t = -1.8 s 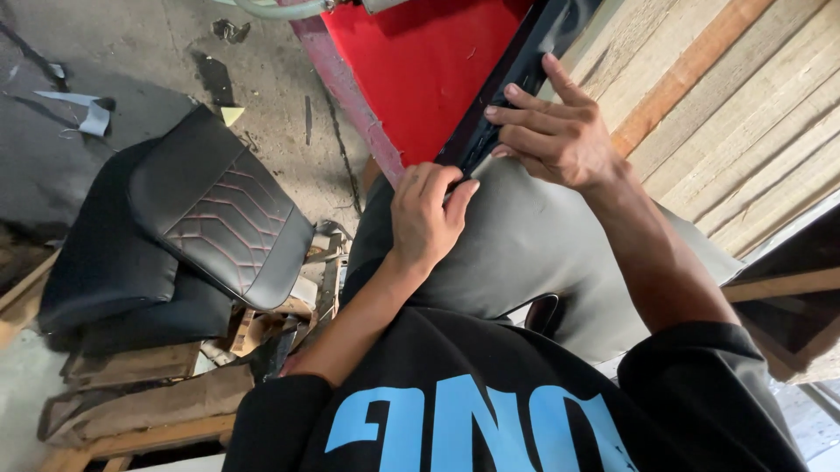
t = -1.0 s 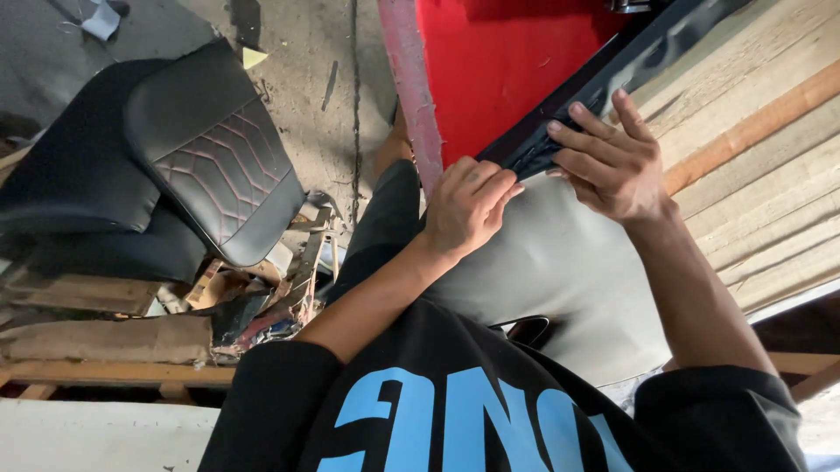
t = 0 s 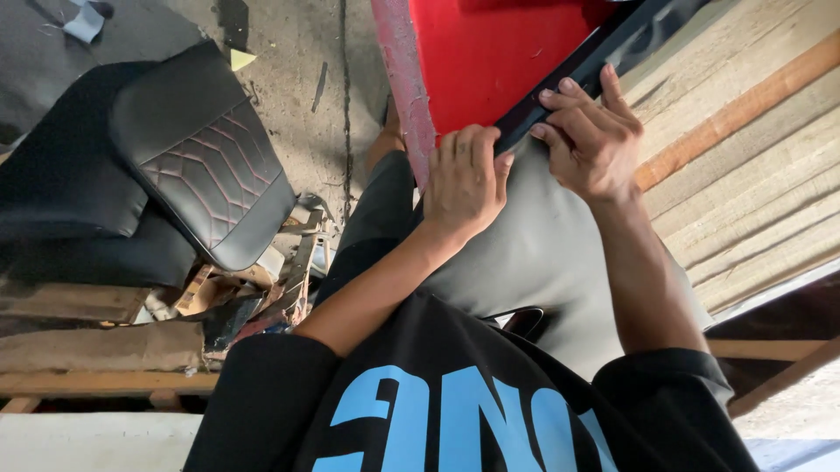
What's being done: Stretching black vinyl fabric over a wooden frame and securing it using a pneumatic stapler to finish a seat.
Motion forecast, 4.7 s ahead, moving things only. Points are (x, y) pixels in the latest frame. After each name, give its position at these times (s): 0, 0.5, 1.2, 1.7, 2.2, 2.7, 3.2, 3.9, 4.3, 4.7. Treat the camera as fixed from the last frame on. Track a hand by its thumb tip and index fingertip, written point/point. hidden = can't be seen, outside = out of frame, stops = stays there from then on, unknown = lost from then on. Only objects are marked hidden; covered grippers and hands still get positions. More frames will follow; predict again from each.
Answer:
black vinyl seat with wooden frame: (669, 197) (648, 208) (650, 262) (635, 271) (592, 237) (595, 226) (600, 230) (609, 229) stops
pneumatic stapler: outside outside outside outside (535, 168) (545, 202) (550, 203) (566, 180) (564, 172) (583, 171)
left hand: (509, 153)/(494, 134) (510, 145)/(490, 143) (398, 135)/(391, 117) outside (385, 91)/(457, 100) (413, 124)/(461, 133) (421, 137)/(460, 131) (431, 116)/(476, 113) (420, 107)/(475, 103) (449, 113)/(479, 109)
right hand: (541, 115)/(547, 124) (543, 113)/(559, 124) (536, 110)/(558, 123) (537, 113)/(548, 129) (534, 117)/(551, 136) (535, 117)/(550, 133) (539, 119)/(551, 139) (538, 118)/(551, 138) (545, 117)/(557, 137) (549, 109)/(572, 137)

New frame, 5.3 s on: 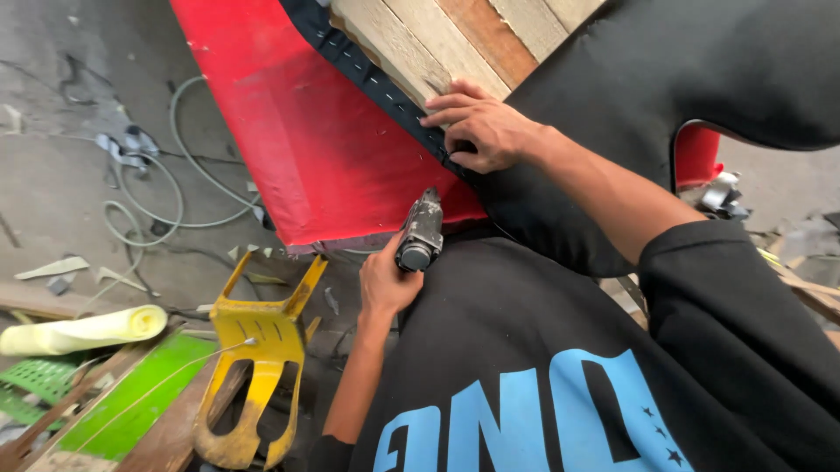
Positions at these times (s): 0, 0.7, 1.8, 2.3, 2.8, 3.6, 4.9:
black vinyl seat with wooden frame: (564, 59) (587, 53) (583, 44) (596, 46) (604, 59) (584, 56) (618, 7)
pneumatic stapler: (420, 233) (429, 238) (430, 203) (375, 223) (402, 193) (416, 187) (335, 174)
left hand: (412, 270)/(412, 229) (417, 272)/(418, 227) (426, 236)/(420, 220) (375, 260)/(375, 250) (391, 230)/(386, 228) (402, 219)/(403, 216) (364, 208)/(334, 176)
right hand: (451, 156)/(459, 154) (447, 161)/(449, 152) (447, 109)/(442, 107) (444, 175)/(484, 122) (439, 178)/(483, 124) (455, 175)/(480, 124) (567, 218)/(616, 199)

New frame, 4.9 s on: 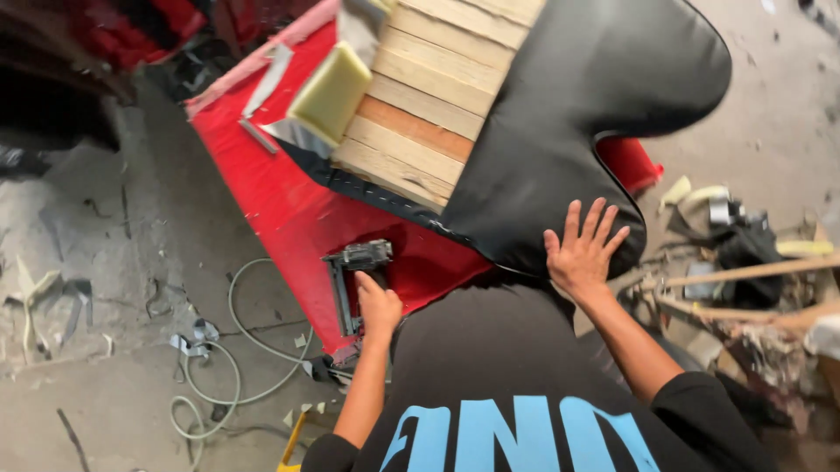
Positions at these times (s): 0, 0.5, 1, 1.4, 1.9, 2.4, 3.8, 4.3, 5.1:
black vinyl seat with wooden frame: (505, 92) (503, 100) (497, 113) (497, 113) (486, 107) (472, 110) (564, 104) outside outside
left hand: (386, 292)/(355, 273) (391, 293)/(362, 275) (387, 293)/(362, 279) (401, 304)/(382, 293) (509, 261)/(497, 273) (463, 275)/(460, 269) (722, 388)/(628, 354) (313, 133)/(206, 99) (327, 144)/(342, 131)
right hand: (546, 234)/(575, 205) (484, 229)/(502, 193) (607, 280)/(634, 261) (654, 214)/(664, 213) (603, 222)/(613, 218) (649, 210)/(641, 193) outside outside outside

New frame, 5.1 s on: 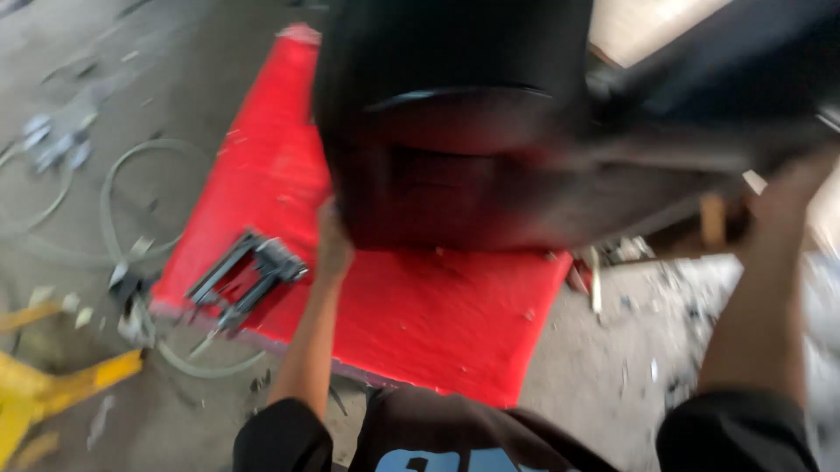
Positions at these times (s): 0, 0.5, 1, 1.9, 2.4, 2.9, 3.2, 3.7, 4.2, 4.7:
black vinyl seat with wooden frame: (551, 131) (520, 179) (556, 184) (532, 220) (527, 363) (522, 381) (524, 376) (653, 301) (530, 267) (530, 257)
left hand: (344, 195)/(363, 198) (299, 200)/(304, 200) (345, 269)/(312, 233) (325, 282)/(293, 244) (271, 363)/(291, 332) (348, 455)/(356, 433) (363, 457)/(352, 412) (461, 306)/(464, 320) outside/(718, 120) (837, 262)/(794, 131)
right hand: (795, 50)/(748, 21) outside/(833, 172) outside outside/(788, 236) (733, 364)/(675, 339) (669, 364)/(658, 349) (666, 379)/(679, 347) outside (668, 366)/(795, 314) (618, 310)/(614, 291)

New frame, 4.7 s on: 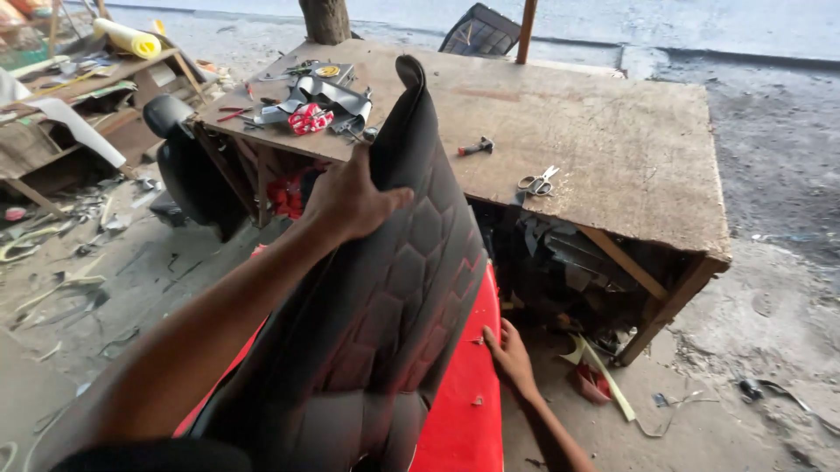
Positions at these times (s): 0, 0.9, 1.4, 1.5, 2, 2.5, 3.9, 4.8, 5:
black vinyl seat with wooden frame: (374, 295) (438, 259) (384, 290) (373, 294) (227, 334) (175, 355) (178, 333) (222, 319) (228, 317)
left hand: (413, 193)/(369, 155) (115, 228)/(105, 132) (88, 273)/(96, 242) (97, 286)/(111, 258) (78, 269)/(107, 257) (53, 300)/(71, 283) (77, 299)/(84, 286) (105, 275)/(96, 248) (98, 261)/(106, 247)
right hand: (485, 328)/(487, 319) (719, 330)/(684, 298) unknown

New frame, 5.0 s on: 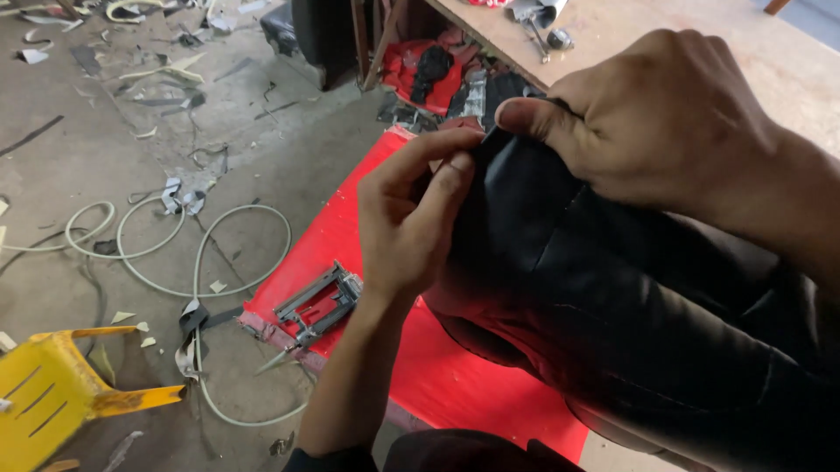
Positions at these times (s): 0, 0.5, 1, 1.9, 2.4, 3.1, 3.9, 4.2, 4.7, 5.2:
black vinyl seat with wooden frame: (630, 315) (611, 315) (596, 385) (532, 397) (533, 335) (515, 296) (531, 337) (525, 340) (518, 348) (519, 349)
pneumatic stapler: (318, 305) (318, 305) (318, 305) (318, 305) (318, 305) (318, 305) (327, 365) (346, 360) (354, 377) (359, 383)
left hand: (465, 156)/(479, 140) (382, 140)/(411, 134) (307, 274)/(396, 225) (355, 409)/(392, 380) (375, 389)/(390, 390) (373, 323)/(368, 317) (319, 378)/(313, 374) (338, 365)/(337, 360) (341, 382)/(347, 372) (349, 389)/(353, 383)
right hand: (505, 109)/(603, 135) (486, 188)/(556, 185) (437, 221)/(437, 263) (359, 385)/(384, 382) (379, 354)/(396, 346) (388, 335)/(408, 337) (396, 322)/(405, 337) (401, 318)/(406, 332) stops

